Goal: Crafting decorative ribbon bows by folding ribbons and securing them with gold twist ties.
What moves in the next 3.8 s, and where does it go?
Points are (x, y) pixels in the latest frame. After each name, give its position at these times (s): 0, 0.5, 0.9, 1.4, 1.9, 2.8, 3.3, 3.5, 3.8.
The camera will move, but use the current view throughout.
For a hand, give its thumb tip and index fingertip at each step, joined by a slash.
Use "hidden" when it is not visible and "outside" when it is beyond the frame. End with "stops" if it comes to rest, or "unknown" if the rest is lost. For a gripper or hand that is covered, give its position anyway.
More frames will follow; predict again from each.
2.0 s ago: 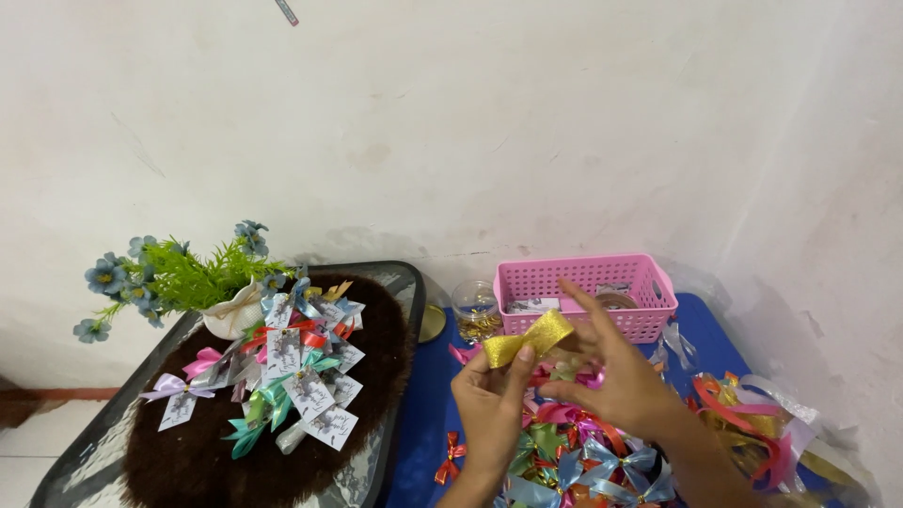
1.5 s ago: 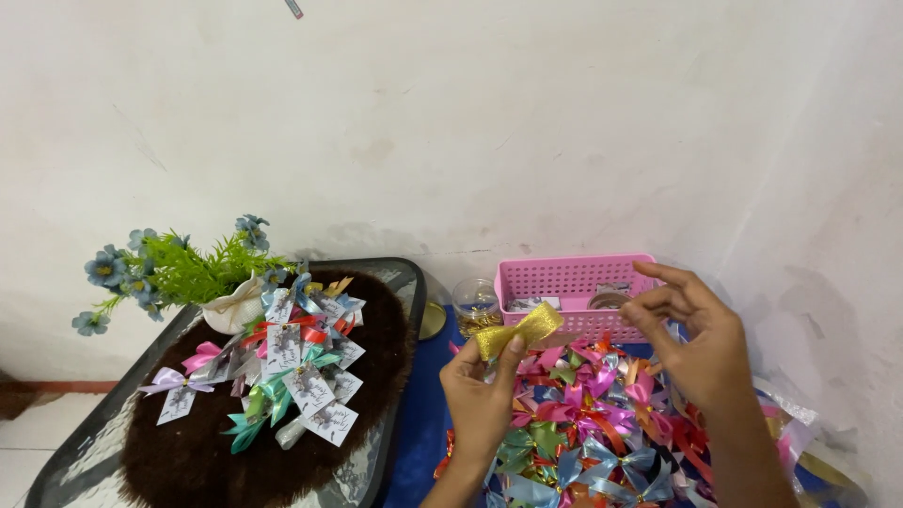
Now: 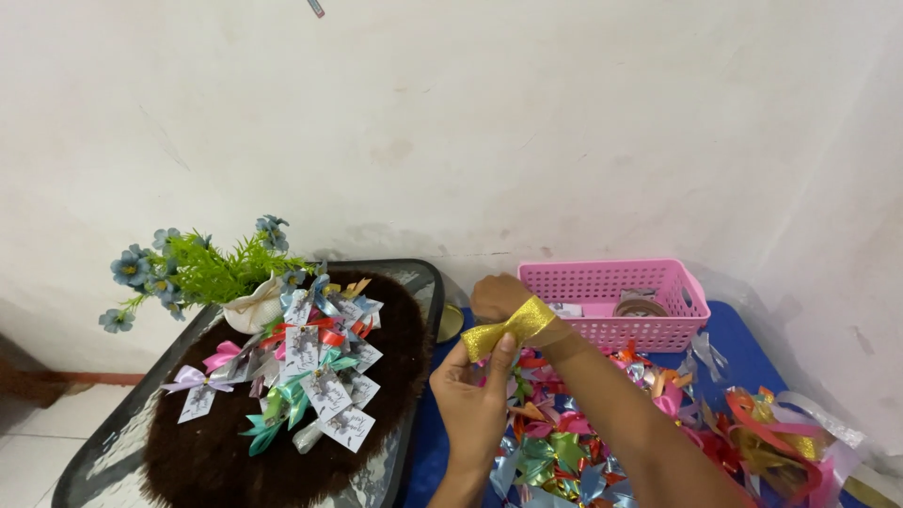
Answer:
gold glitter ribbon bow: (509, 329) (509, 331) (505, 327) (537, 344) (555, 353) (571, 374) (534, 353) (529, 356) (540, 356)
gold twist tie: hidden hidden hidden (593, 263) (565, 339) (548, 347) (539, 352) (534, 355) (546, 353)
left hand: (512, 339)/(512, 332) (514, 340)/(517, 339) (507, 336)/(511, 338) (539, 353)/(534, 341) (556, 362)/(553, 353) (556, 371)/(568, 369) (529, 357)/(534, 356) (527, 359)/(526, 348) (538, 360)/(538, 348)
right hand: (476, 308)/(495, 314) (477, 319)/(488, 324) (499, 295)/(487, 294) (607, 283)/(601, 271) (606, 351)/(577, 339) (608, 363)/(580, 350) (555, 383)/(566, 387) (543, 390)/(560, 396) (561, 379)/(578, 365)

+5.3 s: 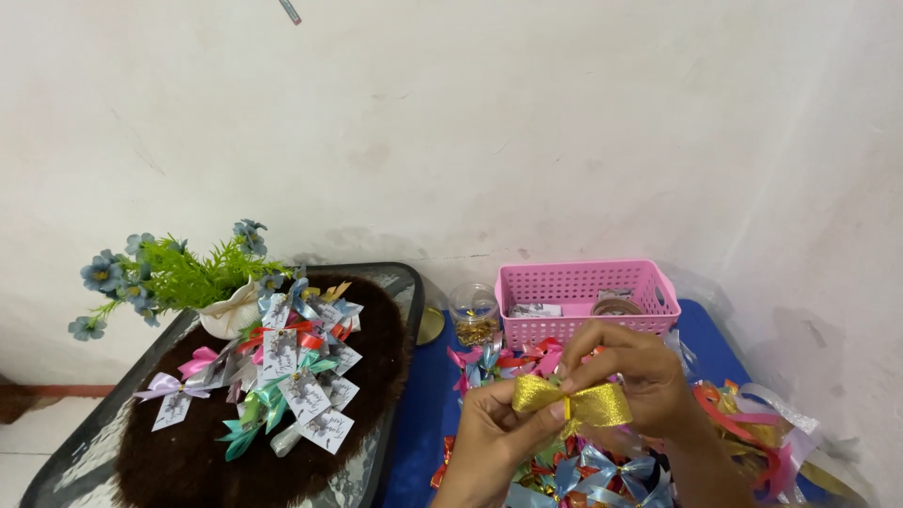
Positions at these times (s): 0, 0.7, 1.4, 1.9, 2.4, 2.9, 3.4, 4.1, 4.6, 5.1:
gold glitter ribbon bow: (569, 402) (581, 418) (561, 391) (524, 363) (533, 359) (538, 369) (547, 367) (546, 361) (538, 361) (536, 360)
gold twist tie: (567, 406) (577, 420) (557, 386) (524, 354) (532, 352) (540, 358) (545, 361) (544, 354) (537, 353) (534, 350)
left hand: (569, 409)/(566, 404) (572, 429)/(581, 413) (563, 404)/(561, 390) (526, 363)/(528, 357) (535, 364)/(534, 353) (543, 370)/(541, 368) (549, 373)/(547, 378) (544, 369)/(535, 356) (536, 361)/(531, 355) (539, 361)/(540, 356)
right hand: (572, 405)/(566, 388) (621, 438)/(573, 415) (567, 425)/(562, 371) (594, 444)/(531, 337) (547, 388)/(542, 353) (552, 367)/(538, 353) (545, 378)/(538, 352) (553, 363)/(551, 337) (544, 372)/(536, 354) (543, 374)/(534, 348)

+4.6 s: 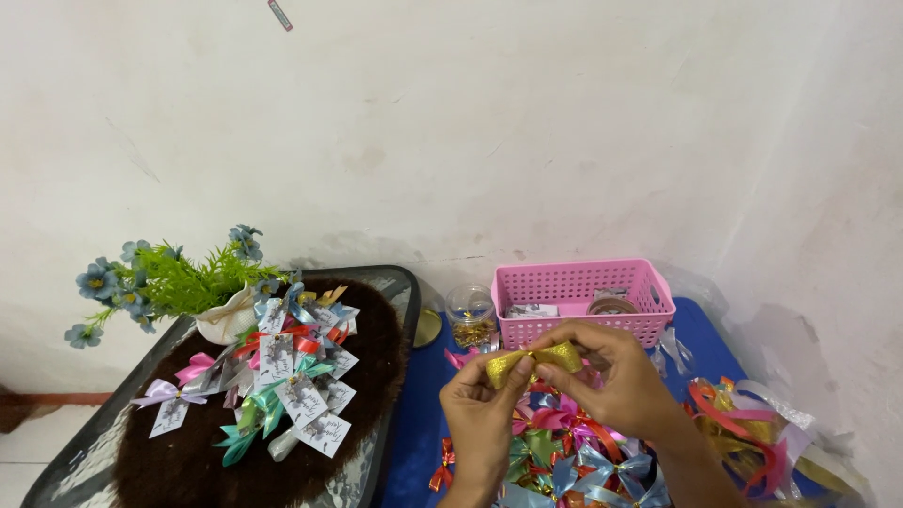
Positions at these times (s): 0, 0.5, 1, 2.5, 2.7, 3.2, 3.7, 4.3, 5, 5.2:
gold glitter ribbon bow: (532, 361) (529, 360) (506, 349) (523, 352) (526, 353) (515, 349) (525, 374) (540, 377) stops
gold twist tie: (531, 353) (528, 350) (506, 343) (523, 348) (525, 349) (513, 346) hidden hidden hidden hidden
left hand: (530, 362)/(525, 355) (532, 361)/(533, 356) (510, 350)/(509, 349) (526, 357)/(521, 356) (527, 357)/(523, 360) (519, 355)/(513, 348) (548, 369)/(544, 359) (557, 383)/(550, 379) (554, 381)/(550, 370) (558, 384)/(548, 372)
right hand: (538, 372)/(530, 354) (536, 374)/(527, 349) (529, 361)/(536, 353) (541, 355)/(543, 332) (541, 352)/(542, 316) (539, 365)/(526, 362) (548, 367)/(546, 366) (560, 360)/(557, 366) stops

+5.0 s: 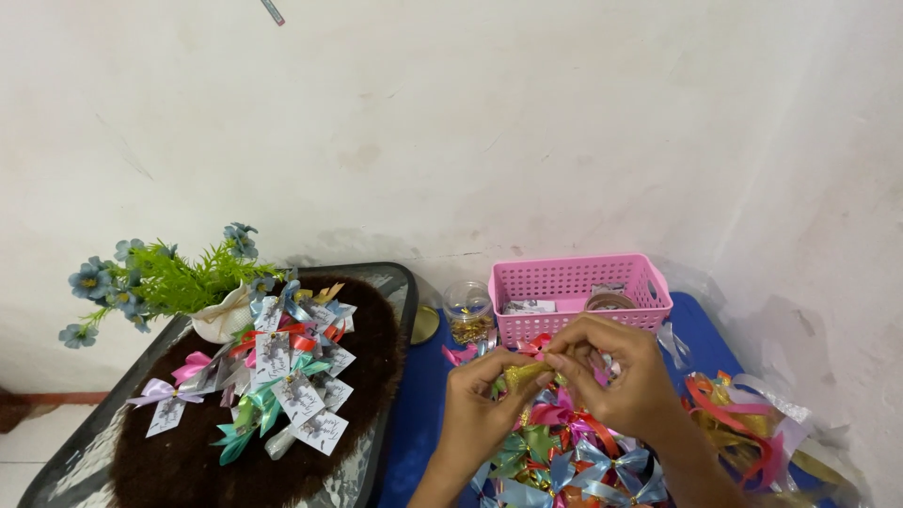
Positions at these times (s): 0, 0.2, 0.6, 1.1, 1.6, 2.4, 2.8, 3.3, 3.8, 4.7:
gold glitter ribbon bow: (533, 375) (536, 376) (542, 379) (534, 378) (540, 381) (529, 356) (522, 354) (534, 358) (529, 356) (550, 385)
gold twist tie: hidden hidden (550, 363) hidden hidden (525, 349) (515, 341) (532, 348) (523, 346) (565, 379)
left hand: (550, 377)/(546, 366) (554, 380)/(544, 368) (548, 378)/(546, 368) (548, 375)/(542, 365) (554, 379)/(551, 370) (532, 363)/(527, 358) (525, 361)/(523, 356) (535, 367)/(524, 346) (529, 362)/(525, 356) (560, 383)/(557, 378)

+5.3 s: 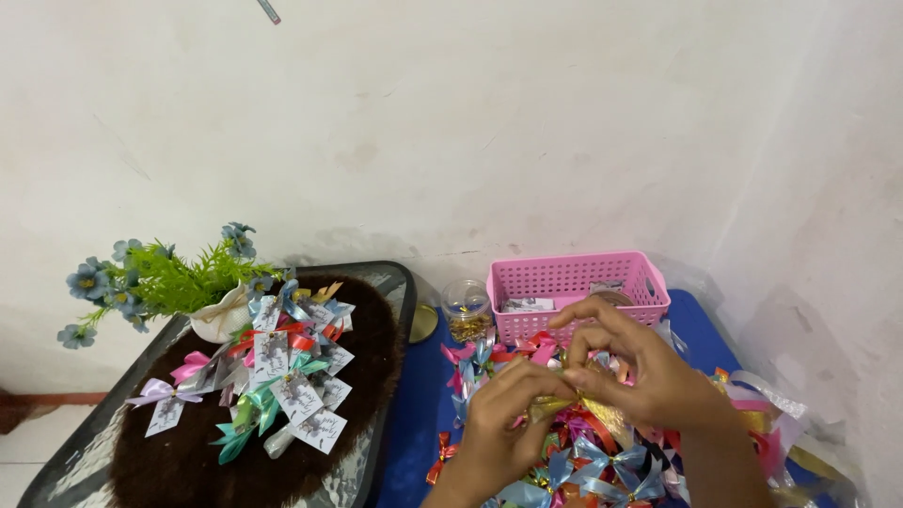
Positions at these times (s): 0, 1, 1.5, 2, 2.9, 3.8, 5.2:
gold glitter ribbon bow: (576, 406) (518, 351) (533, 358) (520, 351) (521, 349) (519, 347) (544, 354)
gold twist tie: (580, 395) (510, 352) (537, 352) (525, 347) (519, 349) (514, 345) (544, 351)
left hand: (566, 400)/(571, 395) (501, 353)/(499, 353) (529, 361)/(529, 359) (522, 352)/(524, 349) (517, 352)/(514, 350) (508, 346)/(508, 348) (527, 365)/(526, 343)
right hand: (565, 376)/(549, 329) (522, 377)/(510, 341) (545, 345)/(545, 348) (533, 343)/(530, 338) (539, 359)/(547, 296) (561, 363)/(536, 323) (547, 350)/(552, 297)

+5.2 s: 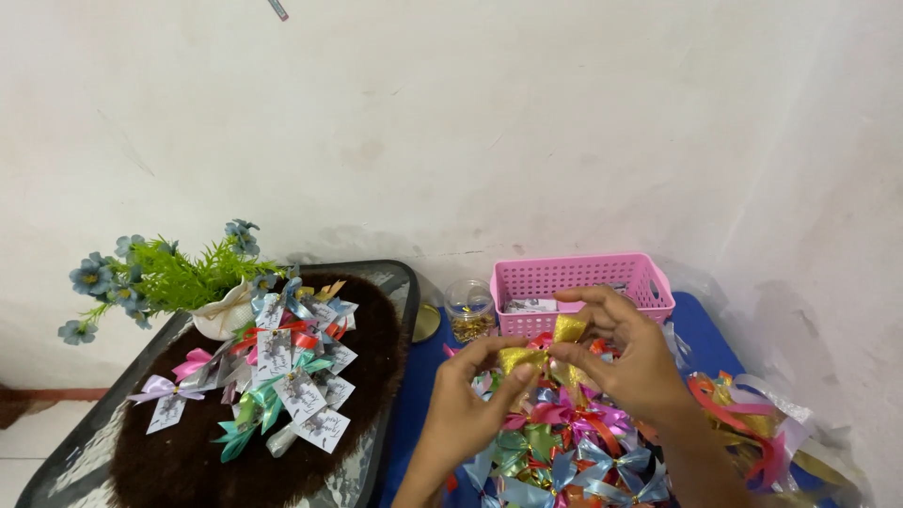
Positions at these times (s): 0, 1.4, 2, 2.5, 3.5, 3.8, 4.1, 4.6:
gold glitter ribbon bow: (547, 356) (524, 345) (521, 350) (518, 347) (500, 329) stops
gold twist tie: (547, 353) (518, 345) (516, 348) (515, 346) (499, 327) (506, 332) (506, 329) (502, 325)
left hand: (530, 366)/(529, 345) (522, 349)/(521, 349) (516, 353)/(516, 350) (515, 348)/(517, 350) (496, 333)/(501, 335) (503, 337)/(506, 338) (504, 337)/(505, 339) (502, 333)/(503, 330)
right hand: (549, 352)/(556, 298) (518, 377)/(529, 298) (524, 387)/(525, 307) (544, 383)/(552, 281) (569, 285)/(569, 276) (560, 315)/(555, 304) (552, 313)/(557, 315) (584, 277)/(589, 238)

